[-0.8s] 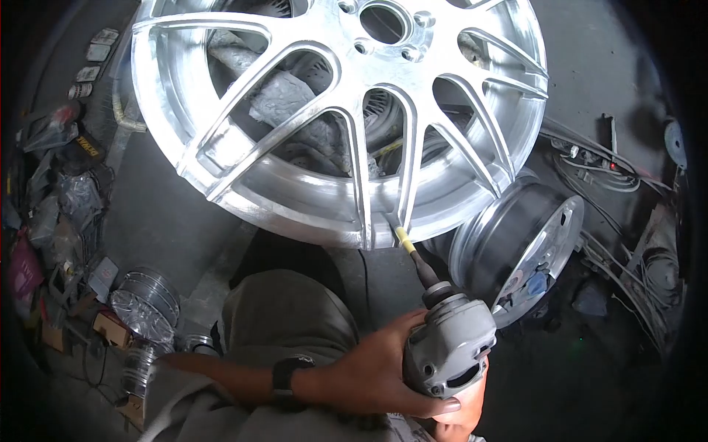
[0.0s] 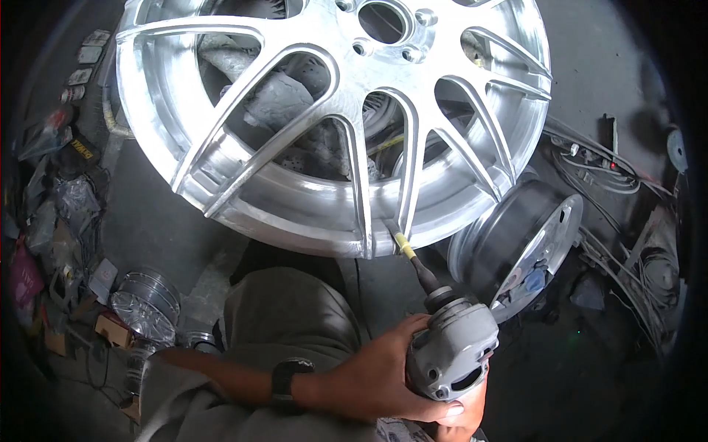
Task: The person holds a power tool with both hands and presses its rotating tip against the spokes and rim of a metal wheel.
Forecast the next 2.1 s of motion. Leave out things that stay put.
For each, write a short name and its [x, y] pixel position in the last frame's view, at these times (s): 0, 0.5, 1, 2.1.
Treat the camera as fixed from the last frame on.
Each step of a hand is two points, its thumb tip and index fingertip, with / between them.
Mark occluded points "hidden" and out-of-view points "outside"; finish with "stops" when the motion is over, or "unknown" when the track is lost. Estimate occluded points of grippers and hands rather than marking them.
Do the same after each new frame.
gray power grinder: [451, 340] [451, 344] [448, 364] [397, 415]
left hand: [456, 411]/[458, 334] [449, 413]/[456, 336] [435, 422]/[461, 331] [378, 436]/[390, 399]

